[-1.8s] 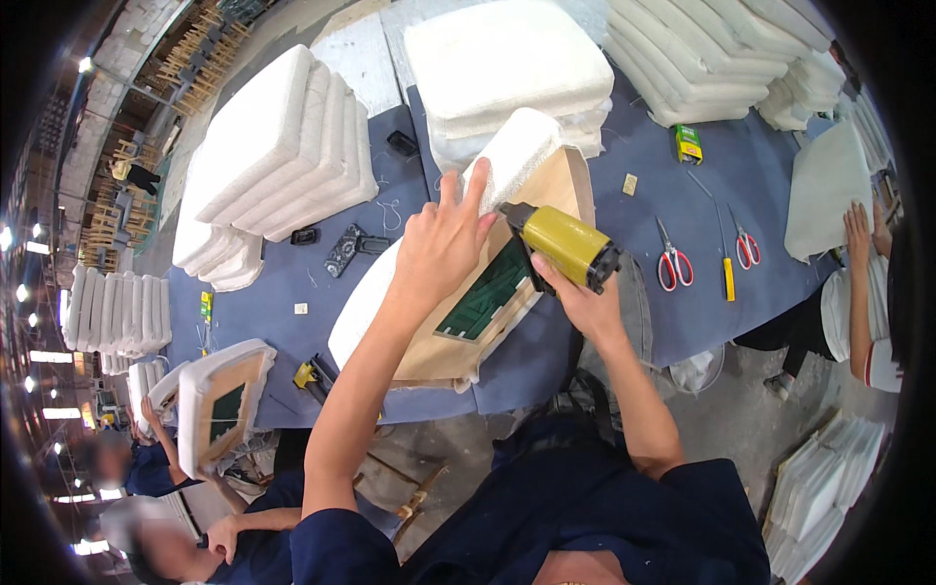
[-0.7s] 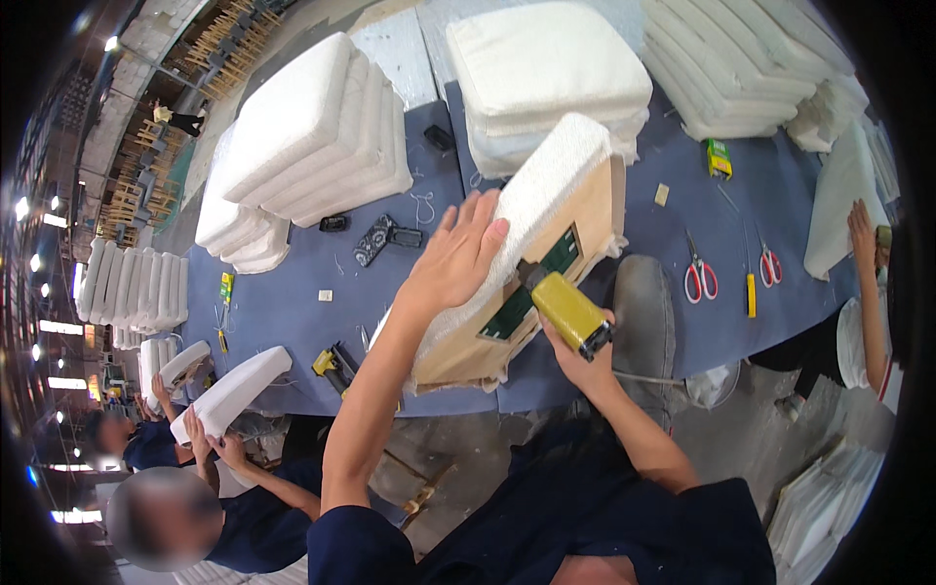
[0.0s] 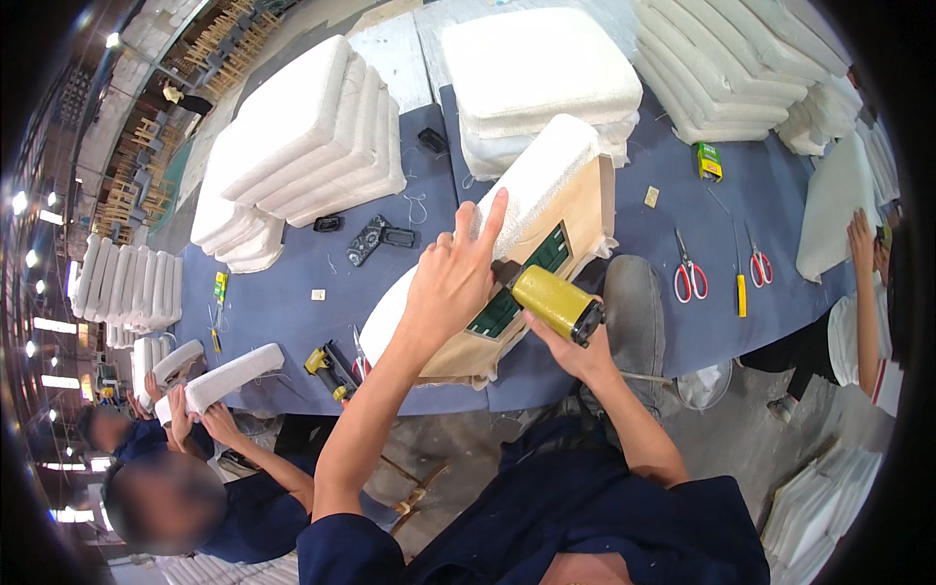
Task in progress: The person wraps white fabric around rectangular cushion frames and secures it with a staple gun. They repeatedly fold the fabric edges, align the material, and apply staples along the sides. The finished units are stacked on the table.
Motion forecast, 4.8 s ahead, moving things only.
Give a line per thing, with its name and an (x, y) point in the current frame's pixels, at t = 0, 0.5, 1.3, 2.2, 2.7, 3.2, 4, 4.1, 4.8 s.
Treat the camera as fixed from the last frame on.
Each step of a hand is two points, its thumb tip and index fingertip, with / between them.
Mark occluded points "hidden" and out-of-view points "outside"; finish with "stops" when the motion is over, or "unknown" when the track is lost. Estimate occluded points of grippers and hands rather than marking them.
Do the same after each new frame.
white fabric-covered wooden cushion frame: (500, 260) (501, 271) (495, 266) (476, 272) (458, 271) stops
yellow pneumatic staple gun: (551, 301) (561, 337) (536, 329) (538, 326) (497, 351) (501, 330) (506, 357) (494, 346) (490, 385)
left hand: (483, 270)/(498, 194) (473, 234)/(484, 227) (463, 303)/(463, 236) (425, 258)/(445, 245) (425, 293)/(398, 258) (434, 323)/(410, 263) (417, 312)/(403, 284) (423, 330)/(392, 287) (423, 352)/(402, 289)
right hand: (524, 318)/(529, 303) (539, 357)/(546, 333) (514, 349)/(517, 327) (519, 346)/(523, 330) (482, 372)/(483, 355) (481, 354)/(484, 338) (492, 373)/(491, 353) (481, 368)/(483, 353) (471, 399)/(471, 385)

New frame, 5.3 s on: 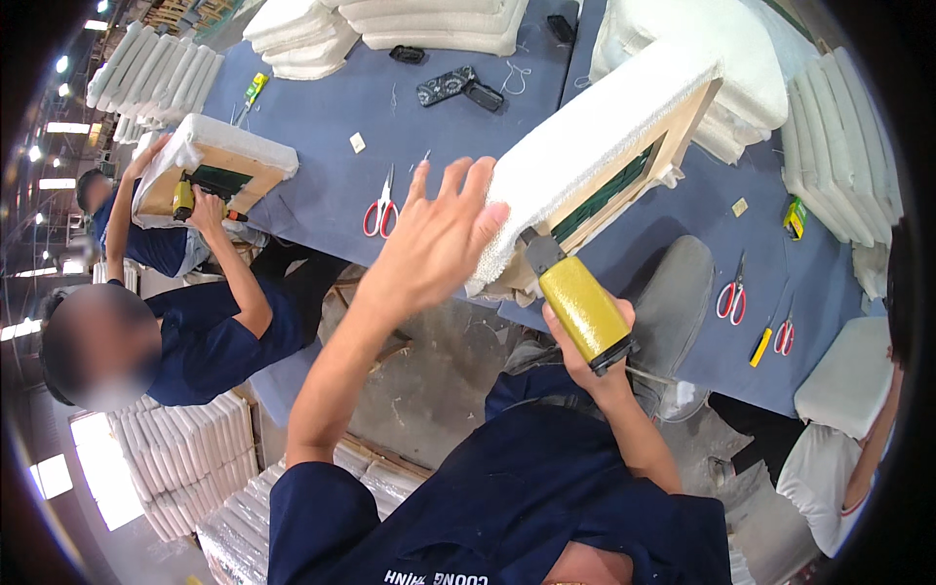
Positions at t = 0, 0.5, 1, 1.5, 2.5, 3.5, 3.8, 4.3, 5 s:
white fabric-covered wooden cushion frame: (585, 161) (598, 172) (609, 173) (654, 173) (618, 234) (736, 263) (730, 265) (721, 241) (704, 167)
yellow pneumatic staple gun: (579, 304) (570, 327) (543, 353) (726, 316) (744, 326) stops
left hand: (505, 212)/(487, 162) (488, 265)/(509, 180) (479, 272)/(502, 191) (580, 240)/(537, 183) (465, 319)/(420, 239) (699, 310)/(735, 257) (677, 313)/(702, 282) (681, 284)/(698, 274) (778, 146)/(765, 132)
right hand: (546, 311)/(555, 292) (536, 337)/(540, 317) (524, 365)/(535, 335) (718, 333)/(740, 311) (662, 246)/(646, 225) (749, 283)/(737, 287) (773, 295)/(795, 288) (800, 266)/(769, 269) (754, 178)/(742, 188)

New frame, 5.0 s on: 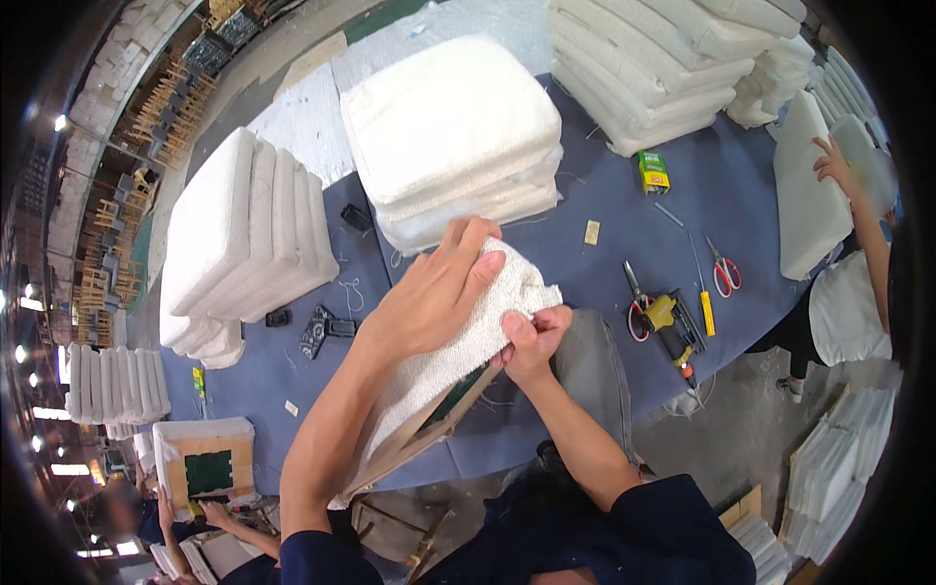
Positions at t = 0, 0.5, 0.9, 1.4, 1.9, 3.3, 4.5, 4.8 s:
white fabric-covered wooden cushion frame: (439, 366) (430, 364) (415, 383) (418, 392) (431, 391) (464, 361) (438, 384) (440, 387)
yellow pneumatic staple gun: (668, 322) (668, 322) (668, 322) (668, 322) (668, 322) (668, 322) (625, 346) (610, 343)
left hand: (495, 260)/(493, 237) (482, 325)/(487, 252) (495, 316)/(508, 271) (495, 309)/(501, 261) (506, 355)/(518, 281) (507, 294)/(515, 231) (524, 311)/(532, 247) (517, 312)/(516, 235)
right hand: (502, 308)/(506, 319) (547, 339)/(564, 328) (536, 301)/(536, 288) (532, 296)/(528, 284) (562, 345)/(523, 379) (579, 314)/(573, 322) (588, 367)/(593, 368) (577, 365)/(584, 351)

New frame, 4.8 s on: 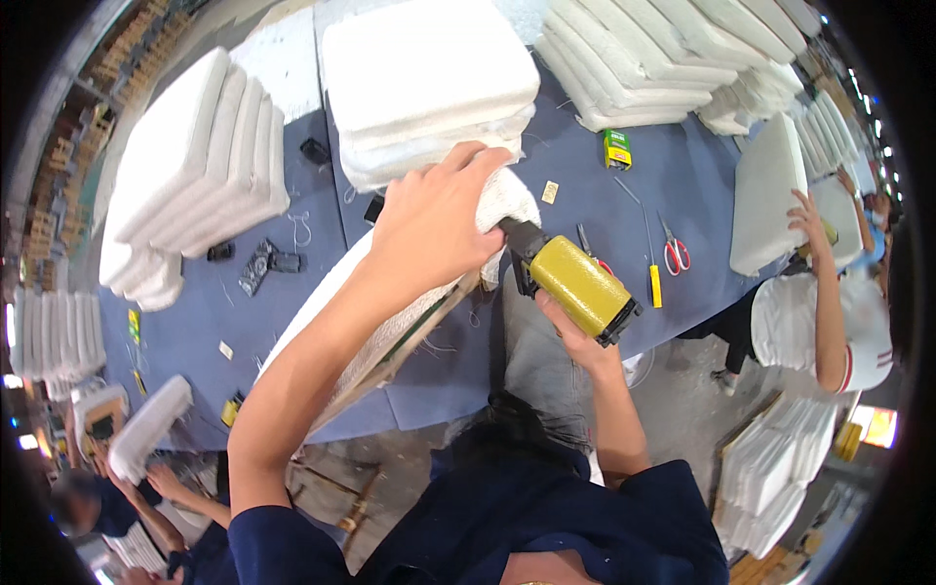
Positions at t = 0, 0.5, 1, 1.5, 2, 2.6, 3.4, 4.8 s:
white fabric-covered wooden cushion frame: (402, 300) (456, 325) (458, 343) (450, 345) (420, 324) (419, 316) (471, 358) (347, 291)
yellow pneumatic staple gun: (573, 281) (614, 291) (625, 311) (625, 311) (625, 311) (625, 311) (625, 311) (606, 286)
left hand: (492, 228)/(501, 152) (468, 379)/(516, 284) (480, 394)/(526, 311) (484, 362)/(525, 282) (459, 300)/(467, 201) (490, 226)/(472, 152) (540, 350)/(566, 273) (388, 154)/(367, 112)
right hand: (539, 299)/(547, 286) (608, 311)/(619, 286) (538, 282)/(551, 223) (558, 234)/(550, 222) (545, 227)/(528, 232) (522, 247)/(502, 234) (591, 272)/(559, 280) (602, 309)/(621, 283)

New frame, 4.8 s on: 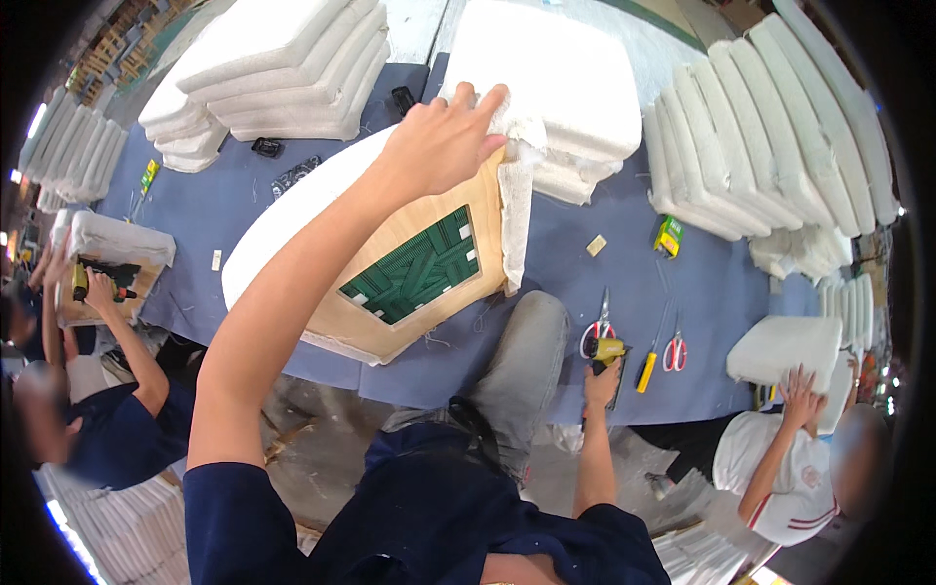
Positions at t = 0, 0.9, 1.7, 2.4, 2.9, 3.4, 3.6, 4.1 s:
white fabric-covered wooden cushion frame: (395, 241) (383, 259) (408, 256) (401, 254) (401, 257) (389, 255) (391, 251) (393, 262)
yellow pneumatic staple gun: (604, 352) (568, 212) (554, 282) (546, 245) (521, 274) (481, 292) (492, 274) (471, 303)
left hand: (499, 139)/(499, 93) (506, 157)/(517, 99) (499, 125)/(495, 127) (465, 188)/(479, 125) (456, 216)/(493, 142) (430, 187)/(433, 142) (417, 206)/(426, 144) (409, 242)/(449, 161)
right hand: (590, 372)/(618, 356) (539, 211)/(548, 208) (515, 285)/(524, 266) (503, 251)/(512, 230) (480, 284)/(493, 264) (450, 297)/(466, 279) (455, 281)/(470, 255) (437, 312)/(452, 287)

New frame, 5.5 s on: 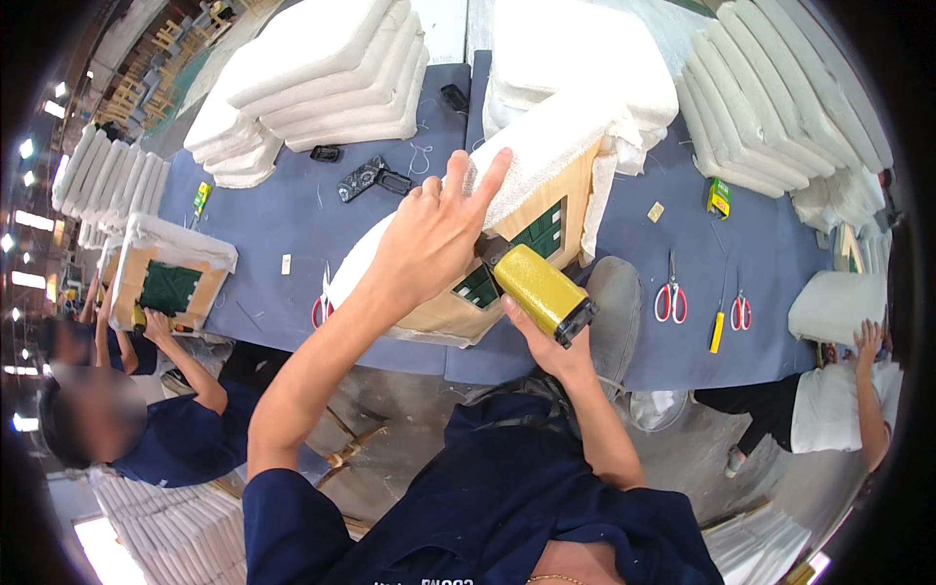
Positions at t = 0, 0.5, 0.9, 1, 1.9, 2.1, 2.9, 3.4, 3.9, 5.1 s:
white fabric-covered wooden cushion frame: (490, 227) (479, 228) (474, 234) (475, 232) (565, 291) (570, 291) (631, 209) (647, 215) (647, 218) (625, 223)
yellow pneumatic staple gun: (537, 290) (505, 311) (497, 310) (496, 312) (658, 323) (666, 336) stops
left hand: (458, 236)/(498, 156) (464, 218)/(456, 177) (447, 265)/(459, 183) (445, 268)/(460, 182) (515, 384)/(529, 353) (498, 416)/(501, 387) (581, 314)/(602, 237) (568, 321)/(638, 237) (566, 334)/(638, 257) (651, 249)/(666, 187)
right hand: (501, 306)/(507, 288) (510, 320)/(520, 311) (489, 326)/(499, 314) (487, 330)/(497, 317) (649, 359)/(666, 333) (664, 305)/(674, 291) (638, 197)/(623, 165) (652, 265)/(632, 261) (665, 260)/(639, 262) (669, 258)/(636, 263)

